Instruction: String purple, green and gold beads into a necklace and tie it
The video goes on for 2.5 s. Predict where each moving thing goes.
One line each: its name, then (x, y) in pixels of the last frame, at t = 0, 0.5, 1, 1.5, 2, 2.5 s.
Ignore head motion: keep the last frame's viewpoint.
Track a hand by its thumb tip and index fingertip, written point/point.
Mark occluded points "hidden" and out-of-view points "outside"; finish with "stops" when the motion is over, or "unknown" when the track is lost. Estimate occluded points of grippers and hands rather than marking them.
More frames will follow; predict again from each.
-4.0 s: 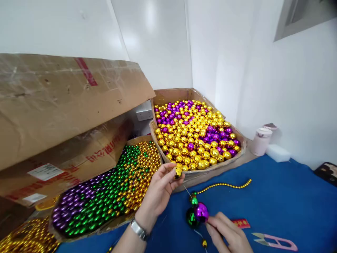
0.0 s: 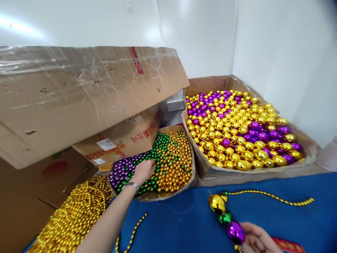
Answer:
large gold bead: hidden hidden hidden (189, 213) (188, 216) (199, 228)
small purple bead: hidden hidden (167, 184) (178, 200) (179, 206) (192, 224)
left hand: (156, 166)/(154, 165) (143, 165)/(143, 164) (164, 185)/(167, 179) (176, 198)/(178, 193) (179, 207)/(177, 198) (191, 220)/(192, 219)

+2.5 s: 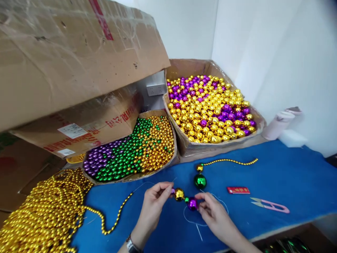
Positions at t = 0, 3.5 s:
partly strung bead necklace: (200, 181) (186, 178)
large gold bead: (179, 195) (177, 209)
small purple bead: (173, 191) (180, 221)
left hand: (172, 188)/(173, 188) outside/(125, 215)
right hand: (201, 206)/(196, 200) (188, 236)/(180, 229)

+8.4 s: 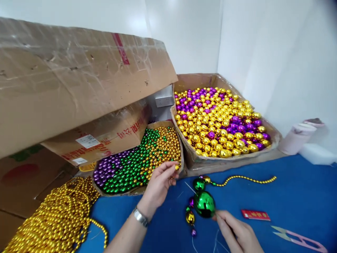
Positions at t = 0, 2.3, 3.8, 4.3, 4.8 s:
large purple bead: hidden (193, 165) (193, 192) (202, 199) (211, 204)
left hand: (175, 165)/(177, 163) (191, 161)/(193, 155) (193, 192)/(193, 183) (182, 176)/(183, 170) (179, 158)/(176, 155)

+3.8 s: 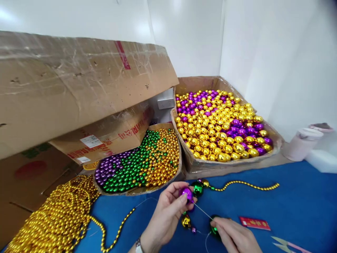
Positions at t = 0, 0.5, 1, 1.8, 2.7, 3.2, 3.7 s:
large purple bead: (186, 195) (197, 202) (206, 209) (204, 210) (204, 212) hidden hidden
left hand: (187, 195)/(188, 186) (176, 179)/(179, 173) (177, 160)/(175, 157) (175, 183)/(178, 178) (179, 186)/(182, 180) (200, 141)/(197, 136) (191, 156)/(194, 146)

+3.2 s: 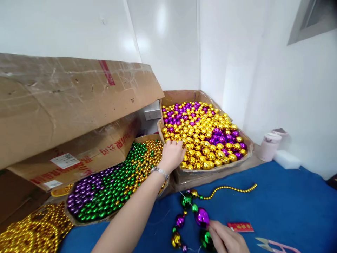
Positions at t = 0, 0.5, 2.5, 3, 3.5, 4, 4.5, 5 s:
long beading needle: hidden hidden hidden hidden (161, 208) (155, 216) (155, 219) (171, 222)
large green bead: hidden hidden hidden hidden hidden (194, 239) (194, 240) (201, 236)
large purple bead: hidden hidden hidden hidden (191, 235) (186, 240) (187, 241) outside
small green bead: hidden hidden hidden hidden (182, 226) (176, 230) (176, 232) outside
large gold bead: hidden (176, 170) hidden hidden (171, 217) (163, 223) (164, 226) outside
small purple bead: hidden hidden hidden hidden (126, 185) (131, 220) (130, 224) outside
left hand: (186, 152)/(183, 147) (177, 168)/(180, 158) (140, 193)/(143, 187) (111, 181)/(110, 181) (128, 183)/(130, 178) (140, 212)/(144, 208) (139, 213)/(144, 210) (170, 251)/outside

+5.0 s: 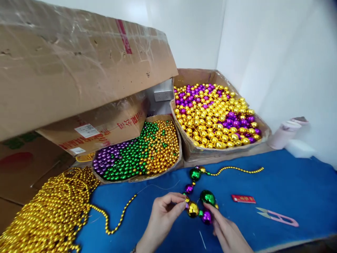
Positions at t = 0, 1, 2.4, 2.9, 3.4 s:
partly strung bead necklace: (195, 174) (196, 175) (185, 180) stops
long beading needle: (185, 184) (239, 192) (243, 162) (221, 168) (172, 211)
large green bead: (207, 199) (203, 195) (154, 192) stops
small gold bead: (216, 207) hidden (162, 200) stops
large purple bead: (207, 217) (221, 217) (170, 200) stops
small green bead: (201, 213) hidden (178, 203) stops
large gold bead: (193, 209) (230, 217) (186, 207) stops
small purple bead: (186, 205) (231, 213) (196, 211) stops
left hand: (186, 204)/(186, 206) (231, 230)/(226, 215) unknown
right hand: (214, 221)/(204, 204) (247, 193)/(238, 194) (246, 184)/(239, 180) (231, 191)/(223, 184) (194, 236)/(186, 226)

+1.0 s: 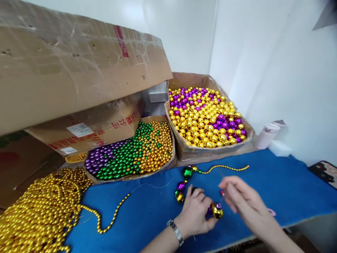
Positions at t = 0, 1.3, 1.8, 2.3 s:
partly strung bead necklace: (187, 173) (178, 178) stops
long beading needle: (222, 184) (227, 159) (209, 165) (164, 206)
large green bead: (194, 191) (147, 190) stops
large purple bead: (209, 211) (162, 197) stops
large gold bead: (217, 210) (178, 203) stops
small purple bead: (218, 206) (187, 207) stops
right hand: (229, 184)/(222, 186) (230, 177)/(224, 175) (217, 185)/(211, 180) (184, 226)/(177, 219)

